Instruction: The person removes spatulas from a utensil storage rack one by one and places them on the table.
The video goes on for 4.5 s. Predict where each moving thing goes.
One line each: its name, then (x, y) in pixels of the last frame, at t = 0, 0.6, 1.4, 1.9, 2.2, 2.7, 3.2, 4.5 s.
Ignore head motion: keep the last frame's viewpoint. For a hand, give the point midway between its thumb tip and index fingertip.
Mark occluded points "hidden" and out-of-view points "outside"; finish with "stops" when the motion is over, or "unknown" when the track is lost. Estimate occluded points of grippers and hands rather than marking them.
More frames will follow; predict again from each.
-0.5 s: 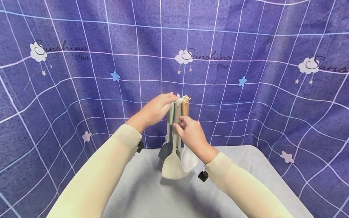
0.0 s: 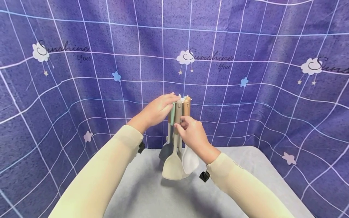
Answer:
beige spatula with taupe handle: (175, 150) (175, 150) (175, 152) (177, 155) (185, 149) (207, 137) (224, 133) (256, 151)
right hand: (173, 122) (173, 122) (172, 128) (175, 128) (182, 122) (208, 109) (222, 103) (248, 120)

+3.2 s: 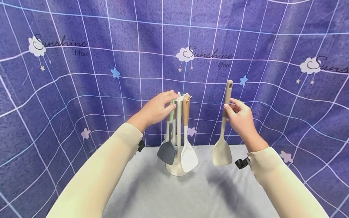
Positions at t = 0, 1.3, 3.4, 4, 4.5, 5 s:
beige spatula with taupe handle: (223, 131) (254, 150) hidden hidden (249, 154) hidden
right hand: (222, 101) (246, 119) unknown

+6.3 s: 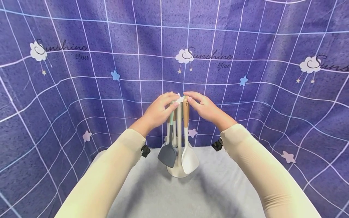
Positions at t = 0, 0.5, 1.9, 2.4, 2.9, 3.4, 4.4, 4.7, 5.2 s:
white spatula with wooden handle: (187, 144) (187, 144) (187, 144) (187, 144) (187, 144) (187, 144) (179, 148) stops
right hand: (182, 96) (182, 97) (182, 100) (181, 100) (181, 100) (186, 101) (177, 123) (175, 125) (174, 127)

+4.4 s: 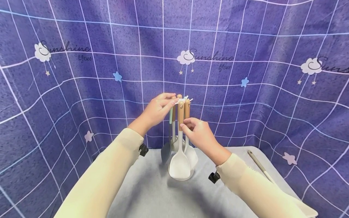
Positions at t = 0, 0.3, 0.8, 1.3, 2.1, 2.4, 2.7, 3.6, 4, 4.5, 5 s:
white spatula with wooden handle: (181, 148) (180, 147) (180, 147) (179, 146) (180, 147) (181, 148) (186, 148) (207, 132) (216, 129) (227, 130) (237, 136)
right hand: (178, 124) (177, 126) (176, 127) (176, 126) (176, 126) (177, 127) (180, 126) (204, 112) (214, 107) (225, 107) (234, 114)

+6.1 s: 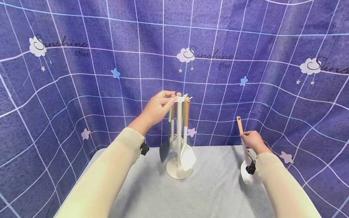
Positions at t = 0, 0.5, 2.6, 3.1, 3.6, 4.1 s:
white spatula with wooden handle: (246, 156) (246, 163) (243, 169) (243, 169) (243, 169) (253, 184)
right hand: (238, 135) (237, 143) (237, 162) (236, 164) (237, 162) (218, 140)

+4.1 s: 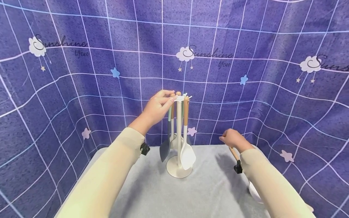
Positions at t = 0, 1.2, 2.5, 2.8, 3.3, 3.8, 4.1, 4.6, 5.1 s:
right hand: (218, 139) (185, 93) (183, 95) (182, 96) (183, 97) (182, 98) (181, 99) (181, 99) (191, 102)

